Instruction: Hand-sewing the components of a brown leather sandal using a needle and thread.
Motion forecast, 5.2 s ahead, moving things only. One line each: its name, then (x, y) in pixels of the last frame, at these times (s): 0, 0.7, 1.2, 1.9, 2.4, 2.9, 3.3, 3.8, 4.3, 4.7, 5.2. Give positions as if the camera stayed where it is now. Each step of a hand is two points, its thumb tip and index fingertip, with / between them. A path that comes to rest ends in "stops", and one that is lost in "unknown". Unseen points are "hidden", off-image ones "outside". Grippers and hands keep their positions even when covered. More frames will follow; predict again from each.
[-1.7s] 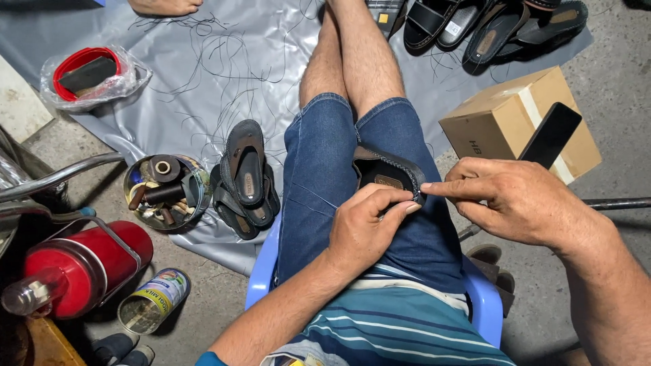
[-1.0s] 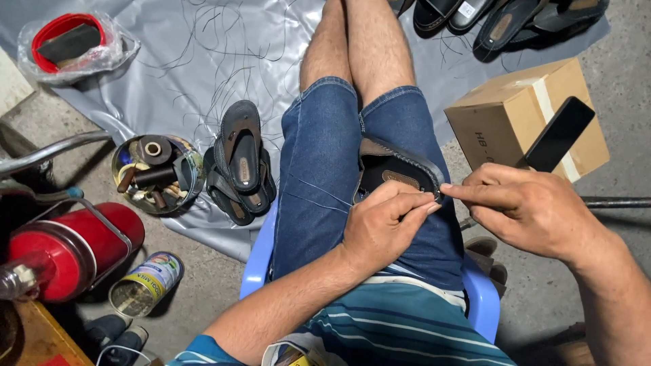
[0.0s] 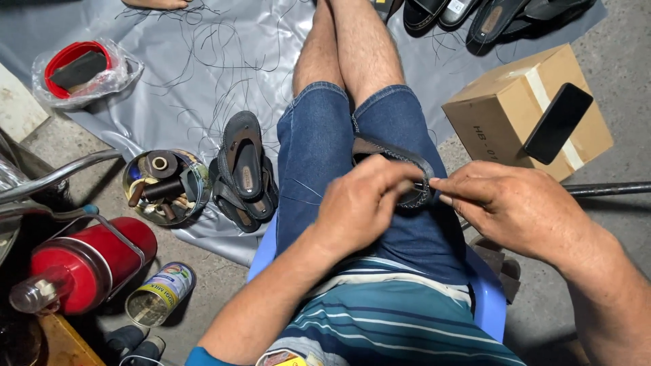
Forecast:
brown leather sandal: (397, 168) (394, 171) (386, 168) (391, 170) (400, 165) (377, 142) (381, 137) (372, 136) (346, 141) (355, 137) (361, 140)
wooden-handled sewing awl: hidden (492, 198) (426, 206) (466, 175) (473, 170) (443, 194) (441, 165) hidden hidden hidden hidden
white sewing thread: (309, 191) (312, 191) (395, 206) (415, 192) (425, 186) (388, 176) (356, 168) (313, 158) (273, 200) (296, 192) (287, 193)
left hand: (404, 187)/(414, 173) (398, 204)/(424, 182) (389, 216)/(391, 166) (382, 252)/(396, 258) (396, 194)/(405, 177) (394, 214)/(374, 158) (399, 188)/(379, 138) (268, 157)/(273, 156) (372, 200)/(367, 181) (386, 187)/(387, 180) (383, 196)/(386, 189)
right hand: (456, 203)/(439, 190) (458, 212)/(450, 194) (415, 211)/(401, 197) (445, 183)/(434, 177) (448, 184)/(442, 184) (418, 203)/(419, 201) (417, 175)/(422, 178) (482, 164)/(449, 133) (432, 196)/(397, 178) (429, 195)/(414, 169) (426, 197)/(410, 177)

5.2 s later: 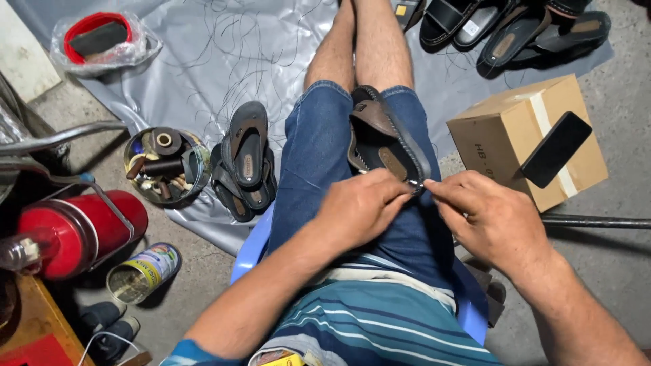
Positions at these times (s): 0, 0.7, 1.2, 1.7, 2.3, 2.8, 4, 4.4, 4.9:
wooden-handled sewing awl: hidden hidden (482, 204) (468, 209) (464, 197) (461, 189) hidden hidden hidden
white sewing thread: (309, 185) (310, 185) (428, 200) (403, 188) (431, 184) (422, 195) (304, 181) (314, 183) (320, 180)
left hand: (403, 198)/(405, 192) (394, 199)/(399, 184) (395, 190)/(401, 178) (381, 209)/(390, 173) (377, 199)/(386, 187) (389, 249)/(405, 214) (402, 203)/(401, 182) (403, 197)/(403, 189) (413, 197)/(414, 190)
right hand: (444, 204)/(431, 183) (434, 209)/(423, 189) (455, 212)/(455, 180) (446, 213)/(436, 208) (605, 147)/(609, 145) (438, 195)/(431, 187) (455, 206)/(423, 184) (451, 203)/(425, 183) (451, 199)/(432, 180)

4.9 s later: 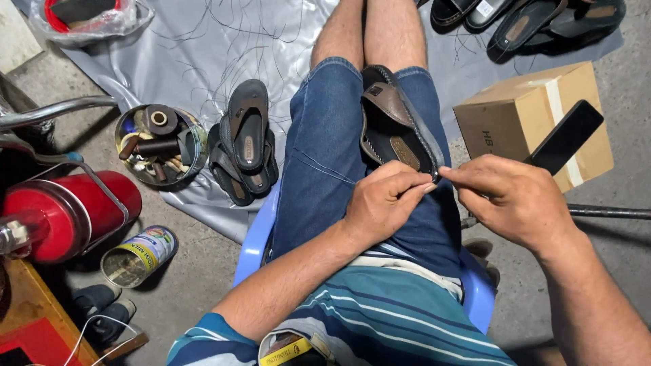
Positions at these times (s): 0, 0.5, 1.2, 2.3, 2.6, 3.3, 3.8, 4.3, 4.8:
wooden-handled sewing awl: hidden hidden hidden (600, 170) (477, 188) (475, 188) hidden hidden hidden
white sewing thread: (328, 169) (315, 165) hidden (447, 174) (426, 178) (429, 187) (339, 152) (322, 164) (324, 170)
left hand: (425, 189)/(427, 182) (404, 207)/(410, 202) (413, 179)/(439, 166) (385, 172)/(391, 170) (371, 196)/(378, 198) (400, 176)/(411, 166) (245, 123)/(249, 116) (409, 194)/(406, 182) (415, 198)/(416, 189)
right hand: (464, 192)/(446, 172) (455, 201)/(441, 181) (516, 209)/(490, 181) (627, 130)/(628, 139) (455, 186)/(464, 142) (451, 193)/(443, 192) (473, 190)/(449, 168) (461, 195)/(426, 178) (461, 200)/(434, 183)

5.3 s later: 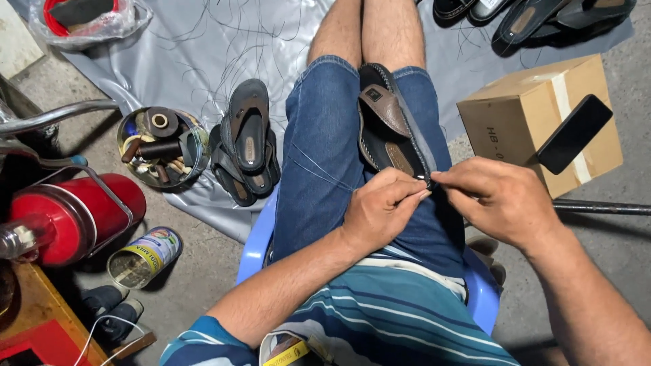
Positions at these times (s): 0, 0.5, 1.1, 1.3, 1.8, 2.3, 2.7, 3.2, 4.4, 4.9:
brown leather sandal: (395, 124) (399, 130) (387, 134) (392, 137) (395, 133) (392, 137) (392, 137) (390, 138) (390, 138) (385, 131)
wooden-handled sewing awl: hidden hidden hidden (493, 214) (480, 194) (456, 204) (610, 181) (455, 196) hidden hidden
white sewing thread: (323, 170) (323, 167) (316, 182) (444, 201) (318, 164) (321, 172) (452, 184) (418, 200) (380, 189) (307, 158)
left hand: (421, 196)/(423, 189) (404, 230)/(405, 225) (405, 200)/(424, 179) (402, 194)/(423, 177) (398, 213)/(409, 169) (388, 222)/(385, 159) (381, 203)/(385, 190) (383, 236)/(396, 210) (376, 198)/(372, 149) (403, 202)/(402, 197)
right hand: (454, 192)/(438, 177) (438, 211)/(429, 199) (468, 221)/(445, 196) (471, 218)/(456, 188) (449, 197)/(448, 200) (429, 201)/(419, 200) (645, 138)/(638, 135) (432, 199)/(426, 192) (450, 205)/(418, 191) (445, 206)/(422, 190)

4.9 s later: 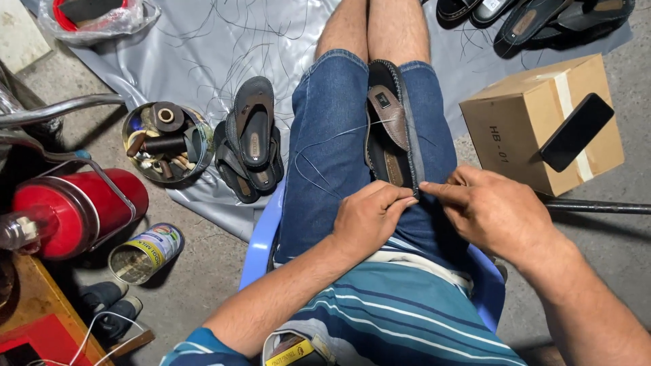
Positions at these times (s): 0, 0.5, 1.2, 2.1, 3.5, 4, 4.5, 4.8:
brown leather sandal: (393, 128) (400, 122) (401, 134) (398, 133) (409, 134) (399, 134) (398, 128) (396, 133)
wooden-handled sewing awl: hidden hidden hidden (473, 201) (453, 198) (461, 212) (452, 201) hidden
white sewing thread: (313, 153) (317, 149) (313, 190) (434, 209) (414, 202) (415, 202) (360, 194) (333, 190)
left hand: (409, 200)/(408, 195) (416, 202)/(416, 198) (416, 222)/(427, 219) (397, 201)/(414, 176) (376, 217)/(391, 221) (402, 204)/(404, 180) (391, 212)/(400, 205) (175, 156)/(160, 142)
right hand: (450, 206)/(427, 189) (453, 203)/(435, 187) (441, 219)/(428, 203) (440, 209)/(437, 203) (433, 205)/(429, 199) (437, 216)/(434, 214) (435, 208)/(419, 189) (463, 205)/(435, 181)

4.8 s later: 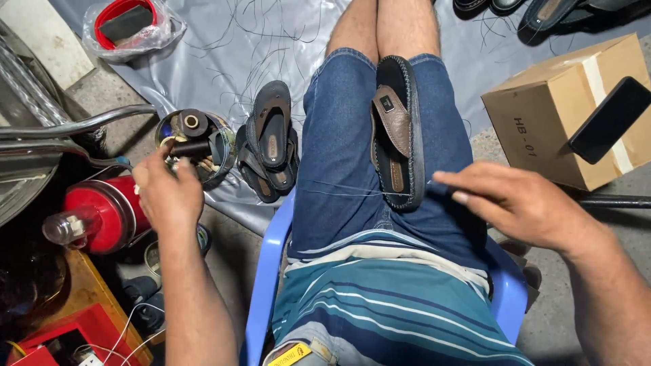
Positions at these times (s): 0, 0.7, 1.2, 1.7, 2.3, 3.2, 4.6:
brown leather sandal: (398, 132) (395, 129) (403, 127) (400, 128) (395, 127) (398, 118) (394, 135)
white sewing thread: (341, 191) (313, 192) (319, 192) (318, 196) (319, 202) (314, 200) (408, 202)
left hand: (192, 163)/(179, 151) (405, 206)/(402, 200) (418, 205)/(418, 203) (411, 208)/(411, 205) (408, 214)/(418, 206) (401, 208)/(421, 184) (398, 225)/(403, 191)
right hand: (469, 201)/(439, 177) (458, 205)/(424, 193) (463, 205)/(434, 193) (443, 204)/(429, 193) (439, 214)/(422, 196) (441, 206)/(437, 206) (435, 205)/(428, 199)

